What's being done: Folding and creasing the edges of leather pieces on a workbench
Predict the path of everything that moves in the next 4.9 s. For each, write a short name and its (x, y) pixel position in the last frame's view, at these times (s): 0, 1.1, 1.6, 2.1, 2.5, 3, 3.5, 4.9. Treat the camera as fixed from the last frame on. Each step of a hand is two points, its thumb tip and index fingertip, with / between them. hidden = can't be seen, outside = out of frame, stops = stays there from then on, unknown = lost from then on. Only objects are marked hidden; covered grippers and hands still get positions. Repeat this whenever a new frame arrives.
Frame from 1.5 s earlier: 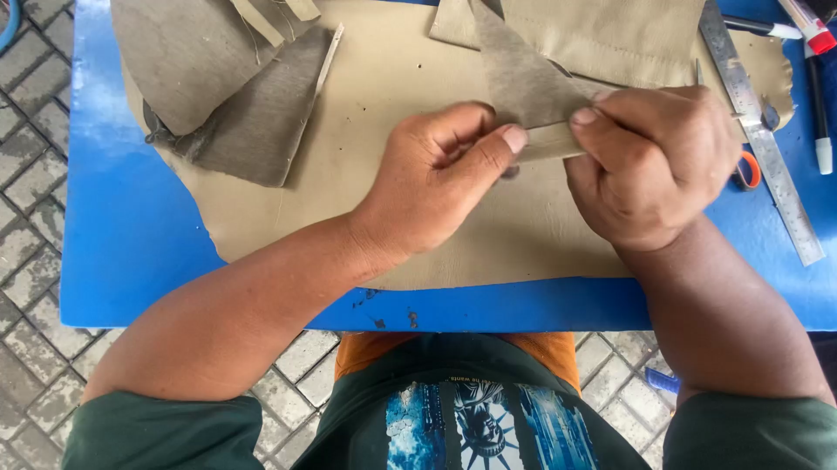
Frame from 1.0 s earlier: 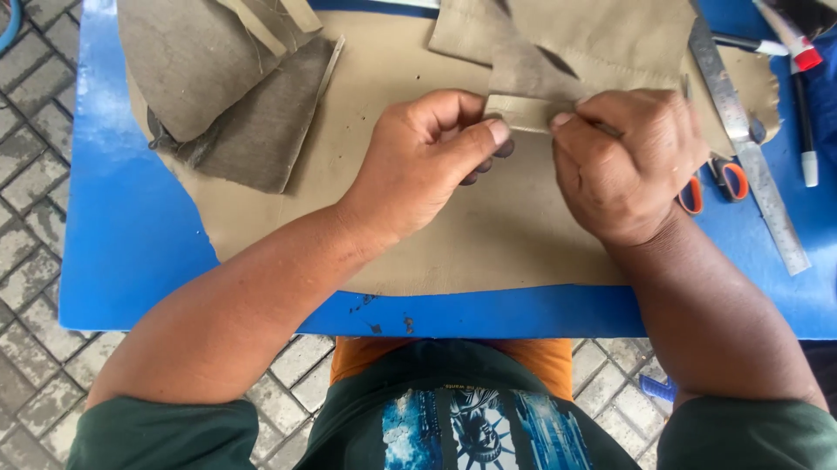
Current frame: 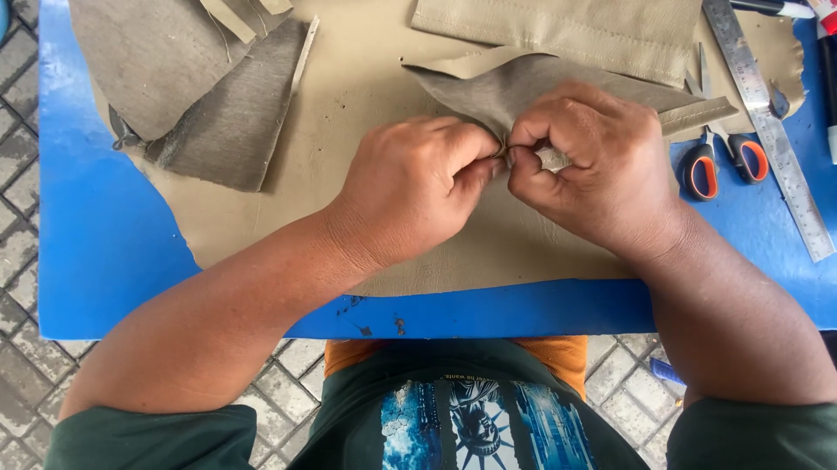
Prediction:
tan leather piece with gray backing and folded edges: (530, 85) (526, 81) (524, 84) (526, 79) (523, 105) (521, 94) (543, 82) (526, 113)
left hand: (495, 162)/(484, 165) (486, 140)/(465, 155) (490, 152)/(470, 161) (488, 150)/(464, 163) (491, 146)/(470, 166) (494, 151)/(466, 169) (512, 142)/(491, 42) (498, 140)/(482, 155)
right hand: (527, 139)/(527, 154) (524, 136)/(517, 143) (542, 147)/(537, 155) (524, 136)/(521, 145) (580, 131)/(566, 125) (544, 115)/(532, 119) (519, 125)/(520, 119) (545, 129)/(543, 135)

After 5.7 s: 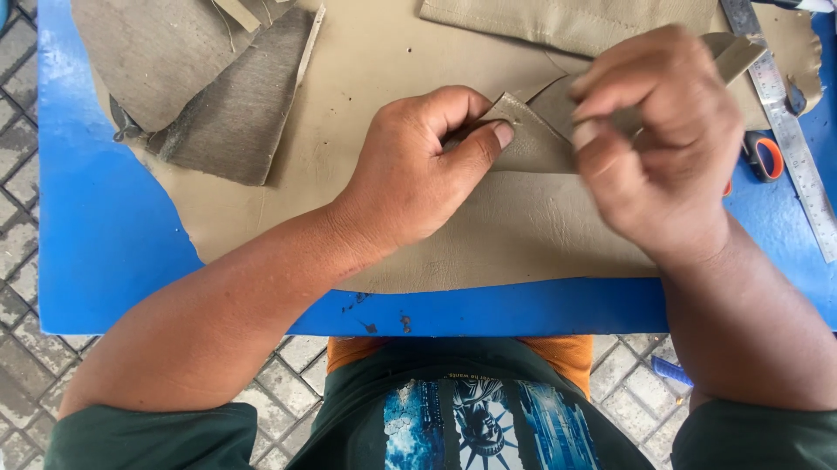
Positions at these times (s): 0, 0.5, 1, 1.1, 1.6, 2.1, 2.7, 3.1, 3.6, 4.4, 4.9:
tan leather piece with gray backing and folded edges: (547, 131) (538, 94) (528, 116) (525, 110) (520, 99) (525, 109) (573, 134) (659, 91) (567, 143) (536, 152) (575, 155)
left hand: (503, 130)/(467, 156) (507, 136)/(472, 153) (503, 131)/(466, 151) (505, 135)/(474, 151) (493, 146)/(475, 152) (511, 134)/(481, 154) (512, 142)/(468, 155) (505, 151)/(491, 149) (490, 136)/(491, 147) (496, 138)/(494, 152) (517, 136)/(499, 141)
right hand: (590, 110)/(583, 120) (544, 116)/(543, 132) (547, 119)/(545, 128) (535, 116)/(536, 136) (523, 129)/(529, 138) (546, 122)/(550, 125) (536, 121)/(543, 131) (539, 146)/(541, 150) (531, 128)/(539, 137) (568, 140)/(564, 148) (527, 147)/(546, 115)

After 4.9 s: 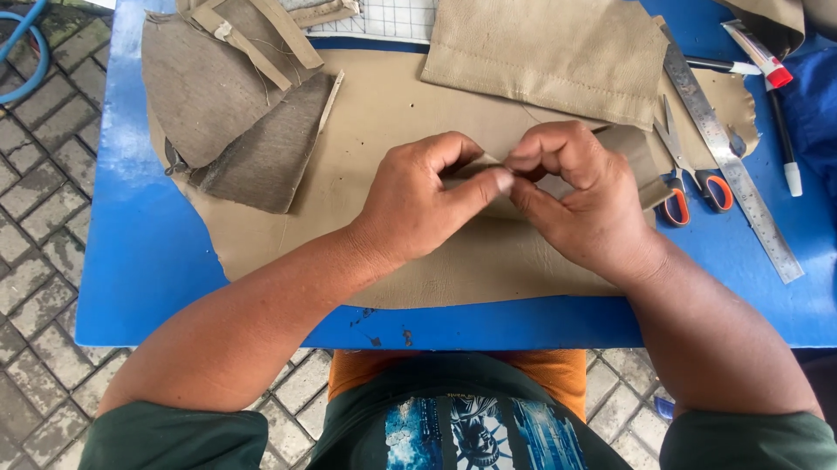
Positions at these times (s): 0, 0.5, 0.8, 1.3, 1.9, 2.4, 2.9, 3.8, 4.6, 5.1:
tan leather piece with gray backing and folded edges: (547, 185) (543, 177) (501, 172) (528, 182) (541, 181) (520, 186) (519, 197) (512, 142) (513, 161) (510, 171)
left hand: (499, 170)/(484, 174) (478, 150)/(474, 185) (491, 174)/(490, 187) (480, 161)/(452, 187) (484, 171)/(459, 195) (480, 160)/(457, 192) (478, 171)/(486, 204) (511, 192)/(479, 200) (506, 193)/(466, 202) (484, 180)/(460, 202)
right hand: (508, 180)/(521, 154) (501, 163)/(503, 153) (530, 162)/(525, 177) (566, 151)/(559, 148) (505, 164)/(509, 166) (527, 148)/(516, 145) (527, 185)/(527, 179) (520, 173)/(538, 159) (530, 174)/(529, 185) (522, 172)/(524, 180)

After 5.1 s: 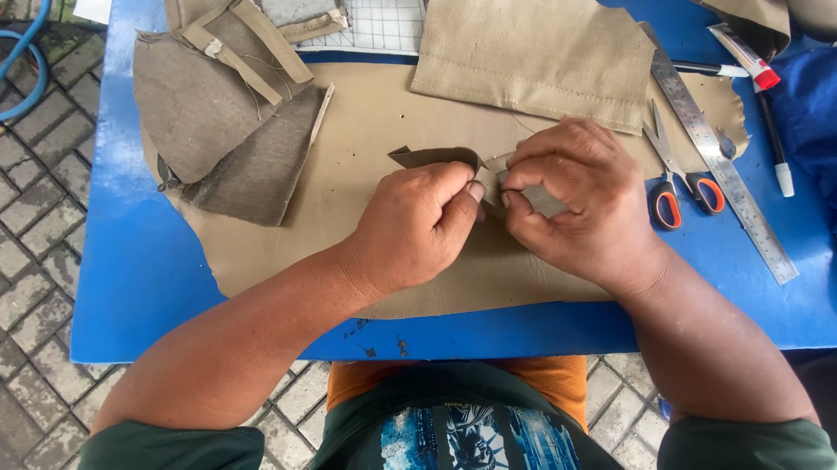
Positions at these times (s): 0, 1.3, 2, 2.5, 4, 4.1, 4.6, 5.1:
tan leather piece with gray backing and folded edges: (497, 180) (491, 159) (505, 153) (499, 193) (517, 205) (519, 204) (516, 206) (513, 194)
left hand: (473, 189)/(450, 212) (470, 206)/(463, 213) (461, 179)/(428, 204) (471, 181)/(429, 205) (450, 207)/(471, 208) (452, 210)/(469, 212) (453, 210)/(465, 206) (465, 194)/(464, 208)
right hand: (509, 181)/(511, 189) (512, 178)/(510, 192) (502, 192)/(513, 165) (506, 198)/(498, 151) (498, 197)/(495, 203) (509, 195)/(506, 204) (496, 193)/(492, 206) (526, 179)/(522, 180)

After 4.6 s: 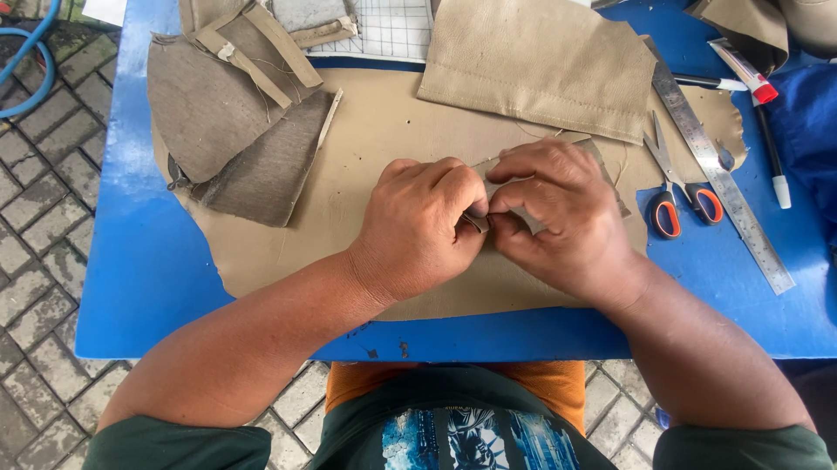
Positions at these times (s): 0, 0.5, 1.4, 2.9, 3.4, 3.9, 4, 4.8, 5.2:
tan leather piece with gray backing and folded edges: (521, 211) (517, 199) (513, 196) (504, 204) (503, 188) (509, 174) (498, 191) (491, 205) (503, 200)
left hand: (458, 215)/(470, 210) (470, 199)/(470, 213) (480, 187)/(438, 217) (472, 187)/(468, 207) (488, 186)/(470, 198) (461, 191)/(463, 186) (462, 191)/(465, 190) (478, 204)/(478, 177) (486, 201)/(480, 170)
right hand: (501, 198)/(497, 211) (530, 186)/(526, 186) (540, 177)/(544, 176) (512, 201)/(523, 174) (504, 207)/(521, 188) (498, 209)/(517, 188) (511, 203)/(511, 204) (524, 188)/(512, 202) (532, 203)/(526, 204)

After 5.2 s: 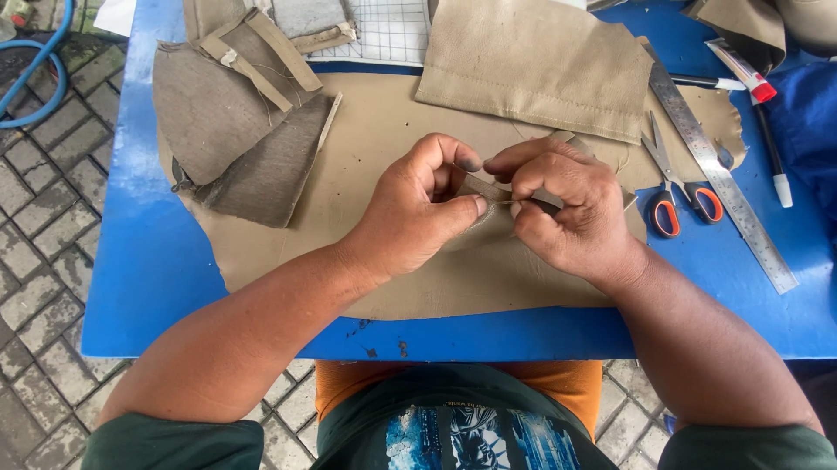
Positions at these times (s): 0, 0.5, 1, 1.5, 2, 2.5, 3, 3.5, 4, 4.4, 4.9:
tan leather piece with gray backing and folded edges: (497, 202) (492, 202) (488, 204) (503, 202) (498, 186) (508, 161) (499, 173) (494, 176) (503, 179) (489, 171) (496, 171)
left hand: (481, 204)/(474, 173) (478, 196)/(471, 169) (476, 193)/(469, 163) (472, 188)/(470, 161) (480, 179)/(478, 175) (437, 186)/(442, 196) (478, 196)/(445, 219) (478, 206)/(425, 220) (482, 202)/(464, 234) (480, 199)/(440, 228) (474, 188)/(463, 221)
right hand: (526, 205)/(519, 206) (520, 192)/(521, 203) (505, 190)/(507, 197) (541, 175)/(544, 152) (501, 201)/(512, 157) (545, 161)/(549, 166) (527, 178)/(528, 191) (499, 197)/(502, 208) (529, 192)/(537, 197) (494, 201)/(502, 191) (530, 164)/(535, 161)

